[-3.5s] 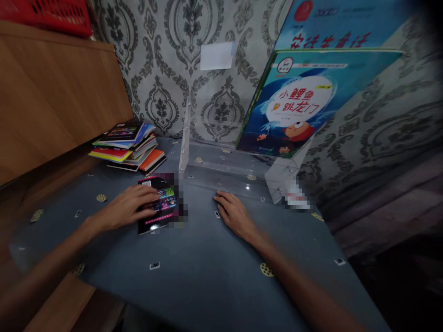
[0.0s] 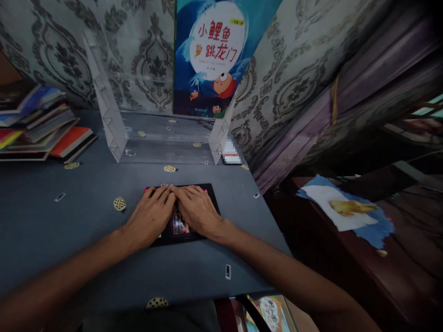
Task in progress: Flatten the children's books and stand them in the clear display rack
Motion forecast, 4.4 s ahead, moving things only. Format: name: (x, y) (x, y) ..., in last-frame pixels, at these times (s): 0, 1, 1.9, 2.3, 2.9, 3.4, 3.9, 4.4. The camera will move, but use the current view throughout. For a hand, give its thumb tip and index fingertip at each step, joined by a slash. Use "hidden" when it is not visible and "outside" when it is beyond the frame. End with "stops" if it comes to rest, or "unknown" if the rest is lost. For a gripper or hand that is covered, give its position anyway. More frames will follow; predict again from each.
black and magenta children's book: (179, 214) (182, 208) (179, 210) (179, 208) (183, 208) (184, 209) (183, 209) (177, 204)
left hand: (170, 206)/(177, 197) (147, 224)/(163, 211) (140, 246)/(153, 235) (148, 239)/(146, 226) (146, 221)/(147, 216) (148, 203)/(151, 202) (157, 189)/(158, 193) (151, 188)/(154, 186)
right hand: (179, 200)/(168, 192) (192, 187)/(193, 189) (131, 236)/(124, 220) (132, 229)/(131, 213) (144, 210)/(141, 199) (149, 204)/(147, 189) (151, 203)/(159, 181) (153, 207)/(151, 184)

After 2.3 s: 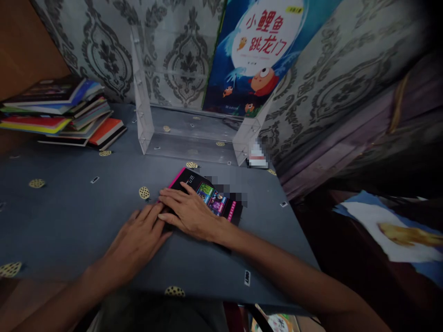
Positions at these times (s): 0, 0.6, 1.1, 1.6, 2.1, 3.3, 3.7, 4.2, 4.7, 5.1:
left hand: (169, 230)/(166, 217) (168, 212)/(168, 208) (170, 195)/(173, 195) (180, 183)/(179, 187) (174, 182)/(176, 180) (186, 184)/(187, 176) (199, 186)/(196, 178) (212, 188)/(208, 183) (222, 190)/(224, 180) (226, 195)/(229, 185)
right hand: (155, 218)/(154, 202) (167, 202)/(163, 191) (171, 197)/(170, 183) (173, 196)/(181, 175) (174, 200)/(173, 178) (205, 199)/(203, 183) (205, 199)/(203, 184) (217, 195)/(209, 184) (242, 188)/(230, 185) (241, 185)/(230, 181)

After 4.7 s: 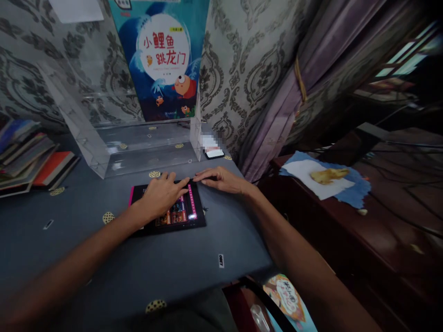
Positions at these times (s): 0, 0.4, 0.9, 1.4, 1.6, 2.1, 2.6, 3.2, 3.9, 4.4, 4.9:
black and magenta children's book: (166, 206) (166, 206) (165, 204) (164, 208) (163, 208) (158, 203) (152, 191) (163, 213) stops
left hand: (185, 190)/(187, 179) (189, 193)/(192, 182) (194, 204)/(198, 191) (198, 237)/(207, 221) (192, 231)/(200, 213) (174, 213)/(177, 209) (120, 157)/(129, 172) (124, 193)/(130, 194) (126, 200)/(138, 194) (127, 198)/(138, 193) (129, 192)/(141, 187)
right hand: (201, 182)/(191, 182) (200, 180)/(191, 179) (200, 180)/(190, 178) (198, 179)/(190, 179) (194, 180)/(187, 179) (189, 178)/(185, 188) (177, 180)/(172, 170) (176, 190)/(177, 179) (121, 215)/(129, 187) (137, 206)/(146, 184) (172, 170)/(165, 170)

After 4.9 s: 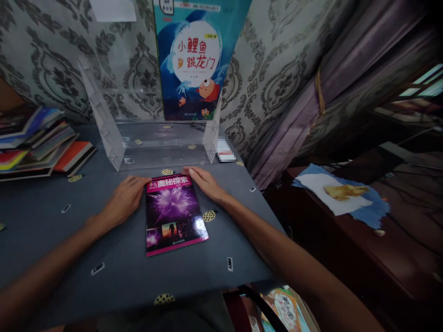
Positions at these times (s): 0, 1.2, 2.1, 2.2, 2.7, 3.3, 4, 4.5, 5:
black and magenta children's book: (174, 211) (173, 212) (174, 212) (174, 213) (174, 212) (174, 212) (174, 211) (173, 208) (165, 202)
left hand: (144, 187)/(155, 183) (177, 185)/(191, 183) (175, 196)/(195, 196) (176, 196)/(195, 197) (178, 202)/(198, 204) (177, 218)/(202, 221) (162, 232)/(199, 235) (154, 230)/(177, 217) (170, 214)/(170, 199)
right hand: (187, 170)/(179, 169) (194, 164)/(185, 168) (195, 165)/(184, 173) (196, 165)/(184, 174) (195, 165)/(184, 176) (194, 165)/(184, 176) (193, 167)/(185, 179) (175, 171)/(174, 179) (153, 189)/(146, 184)

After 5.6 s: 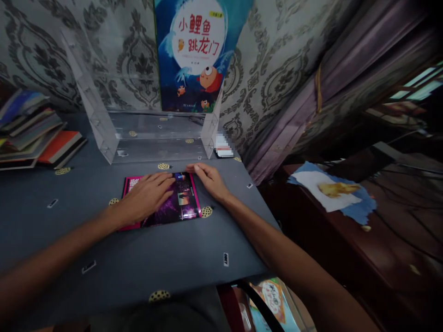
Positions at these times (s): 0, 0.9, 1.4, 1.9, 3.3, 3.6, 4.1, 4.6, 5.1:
black and magenta children's book: (161, 199) (160, 199) (157, 198) (156, 212) (159, 202) stops
left hand: (173, 190)/(175, 181) (193, 211)/(199, 203) (183, 223)/(201, 221) (147, 246)/(152, 254) (142, 193)/(144, 179) (141, 193)/(144, 179) (141, 193)/(142, 179) (146, 239)/(156, 192) (139, 252)/(164, 239)
right hand: (193, 165)/(183, 167) (190, 167)/(182, 170) (185, 180)/(179, 177) (188, 238)/(183, 231) (172, 182)/(169, 171) (176, 222)/(170, 178) (182, 235)/(167, 184) (184, 240)/(166, 191) (164, 283)/(150, 226)

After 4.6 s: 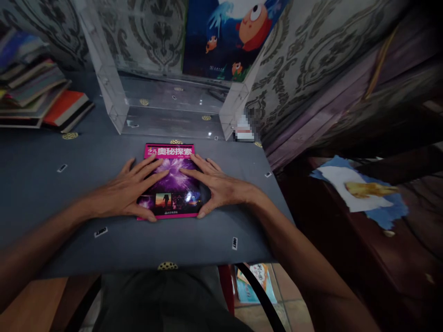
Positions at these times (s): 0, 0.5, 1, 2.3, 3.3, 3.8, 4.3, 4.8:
black and magenta children's book: (169, 180) (170, 179) (168, 179) (170, 181) (174, 174) (170, 168) (169, 159) (174, 156)
left hand: (156, 214)/(168, 170) (149, 227)/(175, 217) (140, 223)/(163, 213) (151, 150)/(155, 143) (148, 175)/(162, 162) (141, 167)/(152, 161) (143, 159)/(152, 152) (150, 156)/(160, 150)
right hand: (195, 220)/(178, 170) (174, 258)/(162, 204) (186, 250)/(179, 211) (192, 144)/(182, 151) (201, 136)/(184, 151) (209, 150)/(197, 151) (219, 147)/(199, 154) (203, 148)/(201, 155)

